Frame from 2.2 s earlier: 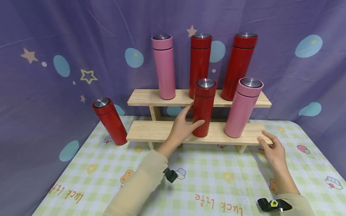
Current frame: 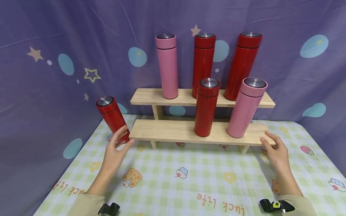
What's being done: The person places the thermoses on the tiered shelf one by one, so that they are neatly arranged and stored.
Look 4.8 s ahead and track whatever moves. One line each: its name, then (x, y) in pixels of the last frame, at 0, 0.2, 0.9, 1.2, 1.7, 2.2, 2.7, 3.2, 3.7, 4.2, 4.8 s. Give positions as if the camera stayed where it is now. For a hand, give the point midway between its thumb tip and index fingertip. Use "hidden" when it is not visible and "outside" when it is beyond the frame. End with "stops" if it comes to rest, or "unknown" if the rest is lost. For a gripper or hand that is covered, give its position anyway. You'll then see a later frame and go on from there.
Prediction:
red thermos with steel lid: (114, 120) (114, 120) (114, 120) (114, 120) (114, 120) (114, 120) (114, 120) (114, 120) (111, 121) (106, 119) (108, 119)
left hand: (126, 132) (117, 132) (101, 130) (101, 128) (109, 120) (111, 119) (111, 118) (111, 119) (109, 119) stops

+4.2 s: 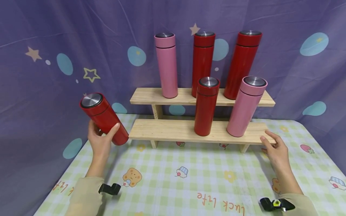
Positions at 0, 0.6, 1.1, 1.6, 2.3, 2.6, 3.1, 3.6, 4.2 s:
red thermos with steel lid: (105, 119) (108, 119) (119, 120) (130, 119) (141, 115) (147, 114) (154, 112) (160, 109) (164, 108)
left hand: (105, 119) (107, 119) (119, 121) (130, 120) (141, 116) (145, 115) (153, 113) (159, 108) (163, 108)

